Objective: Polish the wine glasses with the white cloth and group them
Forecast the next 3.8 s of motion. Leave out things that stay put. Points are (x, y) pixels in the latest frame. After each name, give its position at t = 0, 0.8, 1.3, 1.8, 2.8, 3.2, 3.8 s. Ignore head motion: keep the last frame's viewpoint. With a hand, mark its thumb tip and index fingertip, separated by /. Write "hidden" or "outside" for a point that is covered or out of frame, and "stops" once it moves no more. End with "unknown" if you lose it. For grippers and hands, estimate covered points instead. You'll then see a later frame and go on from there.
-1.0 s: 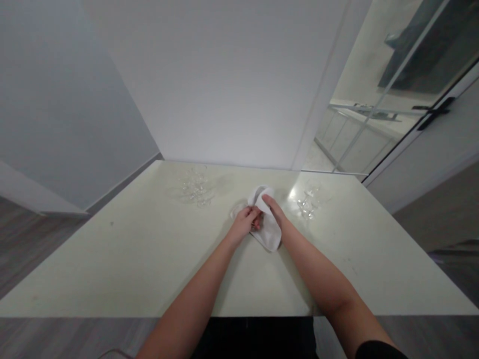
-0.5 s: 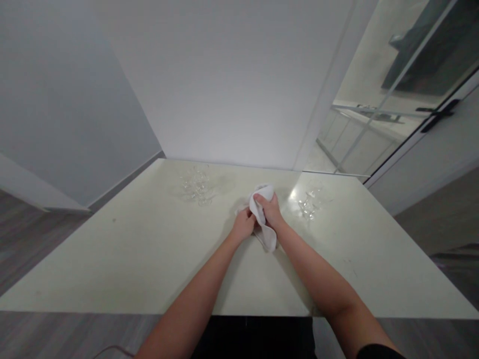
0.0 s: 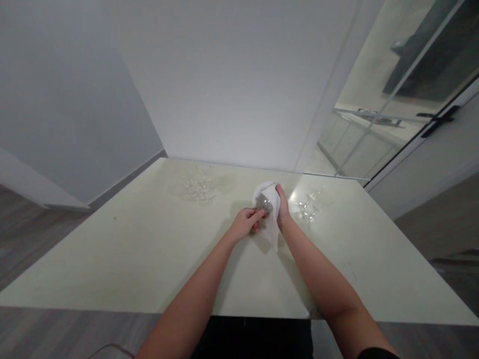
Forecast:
white cloth: (270, 211) (265, 223) (269, 226) stops
clear wine glass: (261, 206) (251, 213) (252, 214) stops
left hand: (264, 211)/(264, 220) (252, 217)/(252, 209) (259, 221)/(255, 207) (259, 219)/(255, 206) stops
right hand: (278, 184)/(261, 196) (259, 209)/(260, 210) (262, 216)/(264, 214) unknown

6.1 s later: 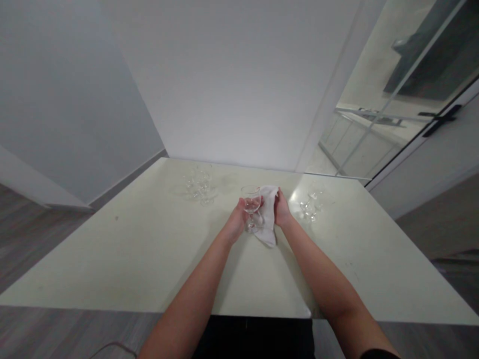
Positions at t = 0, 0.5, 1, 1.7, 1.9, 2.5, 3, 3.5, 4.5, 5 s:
white cloth: (267, 217) (260, 220) (255, 223) (254, 219) (251, 214) (250, 213) (251, 212) (251, 210) hidden hidden
clear wine glass: (252, 207) (245, 202) (241, 202) (238, 202) (238, 200) (235, 204) (235, 202) (236, 201) (270, 219) (268, 217)
left hand: (241, 197)/(257, 205) (232, 194)/(251, 201) (233, 195)/(246, 200) (229, 197)/(243, 200) (239, 195)/(244, 196) (238, 194)/(240, 195) (241, 194)/(238, 193) (244, 196)/(238, 191) (275, 231)/(275, 212) (275, 232)/(265, 211)
right hand: (275, 187)/(261, 192) (254, 203)/(248, 205) (247, 208)/(248, 198) (250, 210)/(247, 210) (244, 215)/(242, 212) (247, 215)/(249, 216) stops

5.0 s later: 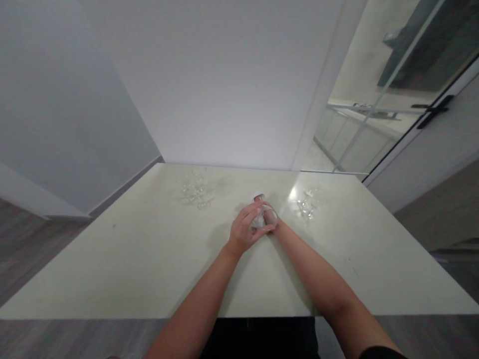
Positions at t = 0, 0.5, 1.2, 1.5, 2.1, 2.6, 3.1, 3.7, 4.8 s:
white cloth: hidden hidden (248, 221) (248, 221) (249, 221) (250, 221) (265, 199) (262, 195) (255, 203)
clear wine glass: (265, 217) (320, 215) (326, 225) (325, 221) stops
left hand: (273, 232)/(262, 212) (333, 229)/(319, 207) (343, 257)/(319, 249) (344, 256)/(320, 245) (342, 251)/(319, 239) (341, 251)/(319, 236) (273, 208)/(265, 194) (265, 207)/(262, 201) (274, 215)/(277, 208)

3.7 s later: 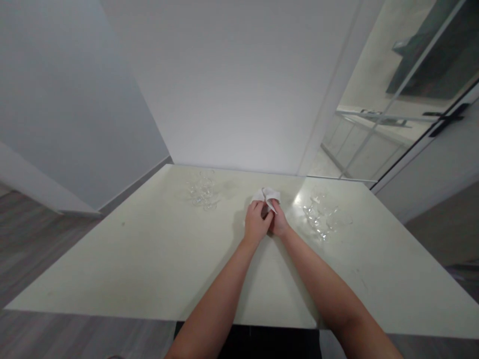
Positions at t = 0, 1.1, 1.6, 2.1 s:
white cloth: (268, 198) (260, 206) (276, 210) hidden
left hand: (270, 211)/(268, 205) (280, 219)/(283, 213) (279, 216)/(273, 197) (212, 197)/(196, 186)

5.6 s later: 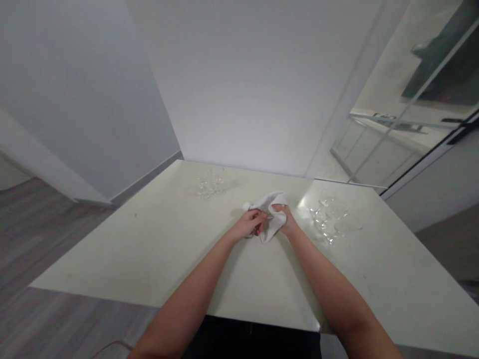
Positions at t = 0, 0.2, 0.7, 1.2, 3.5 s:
white cloth: (272, 213) (272, 214) (270, 214) (269, 213) (268, 231)
left hand: (269, 216)/(264, 222) (267, 215)/(265, 222) (267, 216)/(265, 226) (264, 211)/(266, 224) (268, 219)/(261, 204)
right hand: (271, 207)/(269, 204) (270, 205)/(271, 202) (267, 208)/(267, 206) (266, 209)/(265, 208) (261, 216)/(264, 213)

